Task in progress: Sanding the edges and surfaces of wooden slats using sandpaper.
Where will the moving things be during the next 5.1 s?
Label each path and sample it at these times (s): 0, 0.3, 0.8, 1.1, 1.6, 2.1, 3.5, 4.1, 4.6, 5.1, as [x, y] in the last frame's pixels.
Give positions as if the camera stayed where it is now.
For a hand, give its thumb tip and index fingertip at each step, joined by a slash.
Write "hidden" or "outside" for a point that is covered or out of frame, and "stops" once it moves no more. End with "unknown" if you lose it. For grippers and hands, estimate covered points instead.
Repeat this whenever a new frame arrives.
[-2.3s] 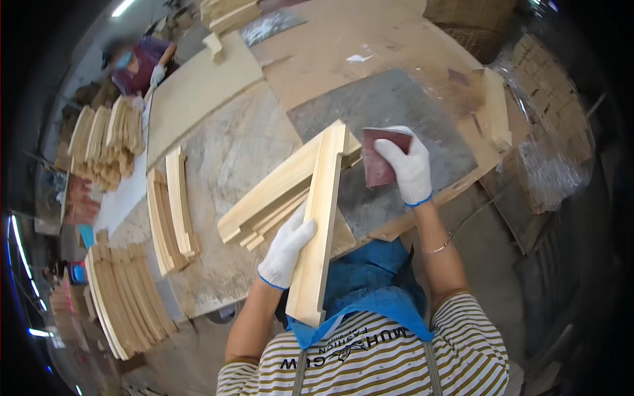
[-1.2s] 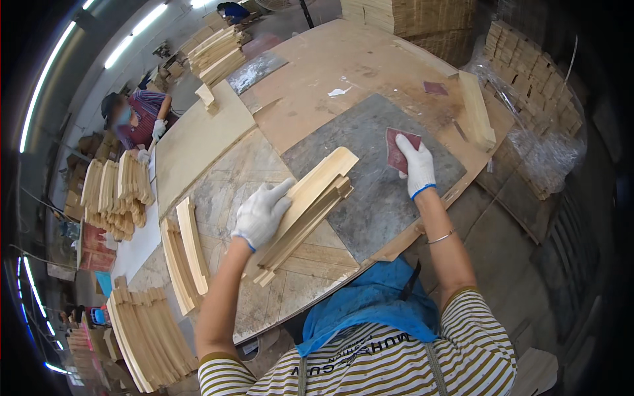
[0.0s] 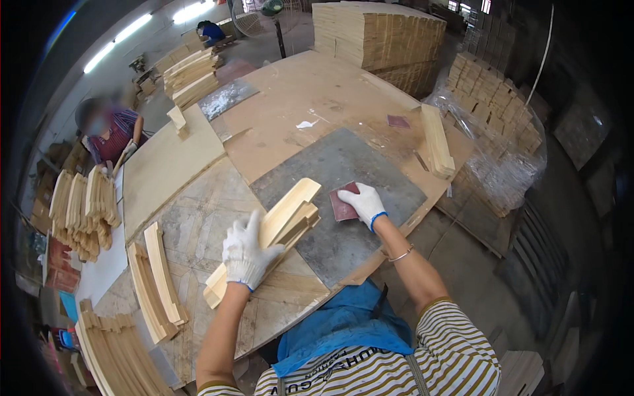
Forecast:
dark red sandpaper: [344, 202] [365, 197] [341, 170] [324, 187] [300, 205] [332, 190] [291, 194] [314, 185] [198, 307] [188, 295]
notched pale wooden slat: [265, 234] [263, 228] [263, 233] [264, 233] [263, 236] [273, 289] [282, 288] [165, 297] [164, 300] [163, 277]
left hand: [278, 247]/[256, 212] [270, 237]/[260, 209] [280, 244]/[261, 212] [281, 247]/[259, 213] [272, 262]/[250, 224] [255, 271]/[290, 262] [273, 281]/[300, 273] [182, 306]/[185, 288] [169, 288]/[161, 277] [169, 275]/[165, 264]
right hand: [340, 190]/[343, 191] [362, 186]/[362, 188] [338, 158]/[337, 161] [316, 179]/[317, 184] [303, 187]/[305, 178] [329, 174]/[329, 172] [282, 181]/[295, 174] [302, 172]/[299, 173] [179, 299]/[185, 297] [176, 292]/[182, 284]

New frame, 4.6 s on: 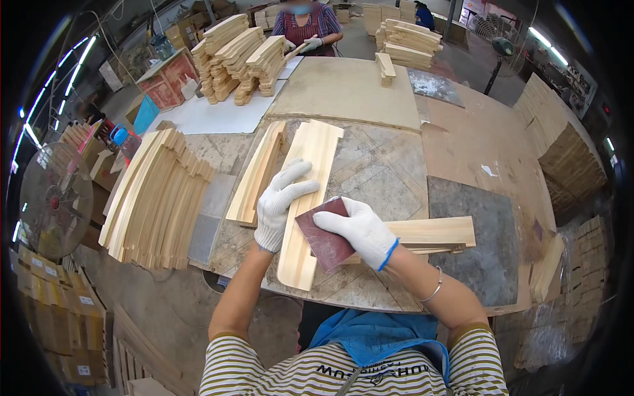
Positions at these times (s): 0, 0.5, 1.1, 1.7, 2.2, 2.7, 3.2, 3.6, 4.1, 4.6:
dark red sandpaper: [327, 234] [315, 213] [431, 208] [500, 244] [475, 242] [456, 258] [482, 257] [458, 212] [496, 261] [528, 264]
notched pale wooden slat: [307, 201] [304, 178] [294, 164] [288, 167] stops
notched pale wooden slat: [414, 233] [414, 233] [414, 233] [414, 233] [421, 235] [419, 234] [426, 230] [420, 232] [438, 232] [446, 273]
left hand: [309, 193]/[313, 178] [310, 181]/[302, 167] [295, 184]/[282, 155] [330, 181]/[316, 142] [411, 252]/[429, 215] [408, 246]/[425, 212] [421, 231]/[421, 209] [412, 250]/[416, 209] [418, 254]/[426, 207] [436, 297]/[429, 262]
right hand: [321, 213]/[316, 213] [309, 202]/[314, 199] [431, 191]/[427, 189] [507, 230]/[503, 228] [480, 230]/[475, 228] [467, 242]/[464, 242] [492, 246]/[487, 244] [461, 202]/[453, 204] [500, 246]/[496, 245] [525, 250]/[520, 248]

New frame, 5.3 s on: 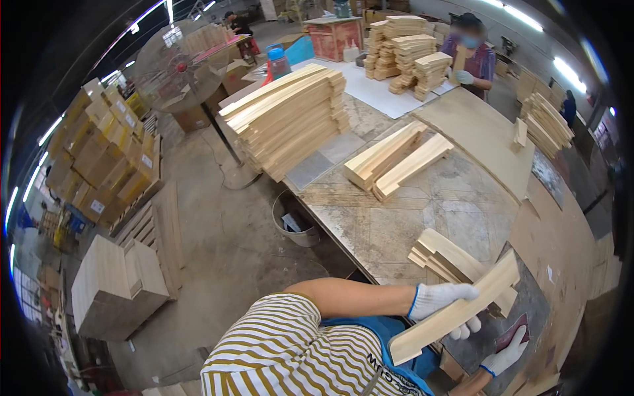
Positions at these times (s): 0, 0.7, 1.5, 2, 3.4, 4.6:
dark red sandpaper: [511, 335] [504, 308] [459, 327] [461, 326] [463, 323] [481, 320]
notched pale wooden slat: [462, 310] [436, 314] stops
left hand: [477, 291]/[476, 314] [453, 305]/[450, 322] [449, 310]/[444, 327] [449, 310]/[447, 325] [449, 310]/[447, 326] [446, 312]/[441, 325]
right hand: [524, 328]/[525, 326] [508, 303]/[513, 303] [471, 321]/[473, 324] [474, 318]/[476, 321] [472, 318]/[475, 322] [497, 314]/[499, 315]

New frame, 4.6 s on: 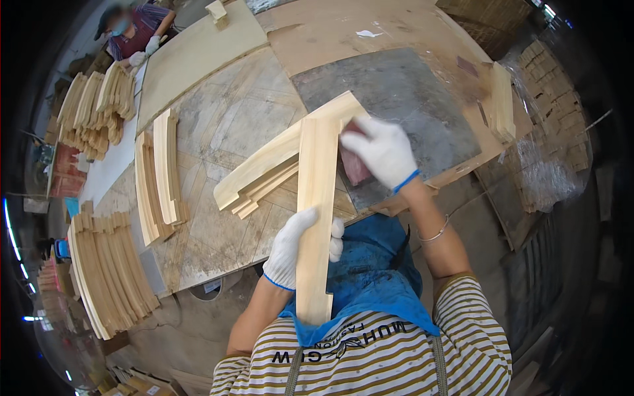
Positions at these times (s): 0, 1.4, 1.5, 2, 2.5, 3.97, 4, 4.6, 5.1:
dark red sandpaper: [355, 153] [374, 160] [382, 144] [321, 269] [323, 237] [383, 95] [396, 137] [378, 80] [410, 93]
notched pale wooden slat: [316, 218] [323, 218] [332, 218] [315, 164] [338, 157] [305, 75] [304, 84] [320, 161] [305, 131]
left hand: [313, 209]/[333, 212] [320, 210]/[340, 211] [324, 215]/[338, 211] [299, 170]/[317, 169] [317, 170]/[327, 162] [288, 110]/[262, 90] [287, 102]/[276, 88] [319, 190]/[321, 161] [298, 144]/[298, 120]
right hand: [356, 131]/[363, 125] [372, 152]/[373, 145] [381, 135]/[383, 130] [330, 244]/[323, 240] [331, 223]/[324, 217] [393, 96]/[399, 89] [370, 126]/[375, 118] [373, 70]/[372, 66] [405, 79]/[403, 82]

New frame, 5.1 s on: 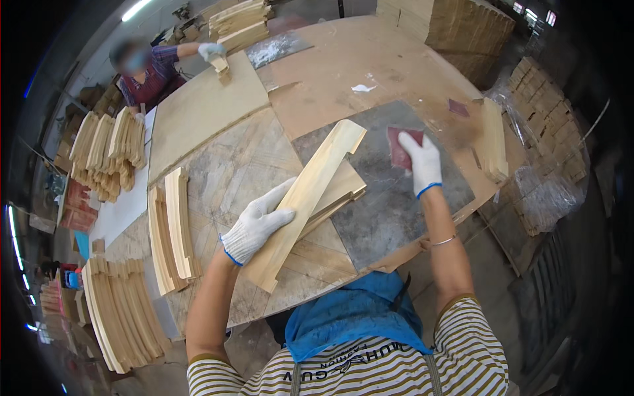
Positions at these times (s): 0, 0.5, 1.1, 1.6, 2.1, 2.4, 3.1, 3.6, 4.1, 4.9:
dark red sandpaper: [402, 148] [363, 198] [348, 209] [346, 210] [352, 237] [399, 181] [269, 258] [273, 247] [279, 247] [372, 157]
notched pale wooden slat: [304, 199] [312, 265] [314, 269] [317, 270] [319, 271] [322, 274] [183, 300] [157, 223] [176, 218] [175, 223]
notched pale wooden slat: [335, 186] [335, 186] [335, 186] [335, 186] [335, 186] [335, 186] [335, 186] [335, 186] [335, 186] [298, 208]
left hand: [298, 215]/[298, 187] [314, 263]/[309, 235] [318, 264]/[310, 234] [320, 267]/[310, 235] [321, 262]/[310, 232] [327, 260]/[320, 230] [208, 280]/[228, 252] [165, 210]/[155, 197] [198, 221]/[171, 207] [307, 222]/[282, 175]
right hand: [396, 135]/[395, 136] [365, 183]/[370, 177] [353, 197]/[356, 195] [350, 208]/[354, 203] [351, 216]/[352, 212] [395, 168]/[394, 163] [266, 259]/[259, 253] [262, 240]/[256, 228] [270, 239]/[267, 231] [371, 143]/[370, 145]

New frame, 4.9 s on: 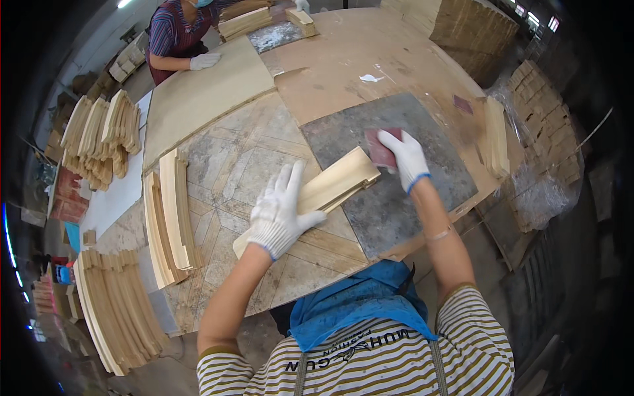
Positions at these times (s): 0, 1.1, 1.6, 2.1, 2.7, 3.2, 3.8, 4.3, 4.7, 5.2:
dark red sandpaper: [382, 148] [394, 155] [397, 166] [357, 143] [372, 168] [378, 186] [356, 218] [361, 220] [366, 219] [389, 170]
notched pale wooden slat: [312, 196] [312, 193] [312, 190] [309, 191] [323, 209] [325, 268] [328, 270] [330, 272] [329, 274] [324, 272]
left hand: [316, 211]/[292, 162] [319, 216]/[297, 172] [317, 210]/[300, 172] [314, 212]/[297, 178] [337, 241]/[322, 206] [307, 244]/[346, 236] [310, 251]/[345, 241] [310, 254]/[340, 256] stops
right hand: [383, 133]/[380, 135] [395, 141]/[391, 143] [393, 151]/[395, 151] [353, 138]/[354, 142] [385, 154]/[388, 150] [380, 172]/[385, 165] [353, 202]/[357, 197] [357, 200]/[361, 195] [361, 195]/[363, 188] [390, 159]/[390, 157]

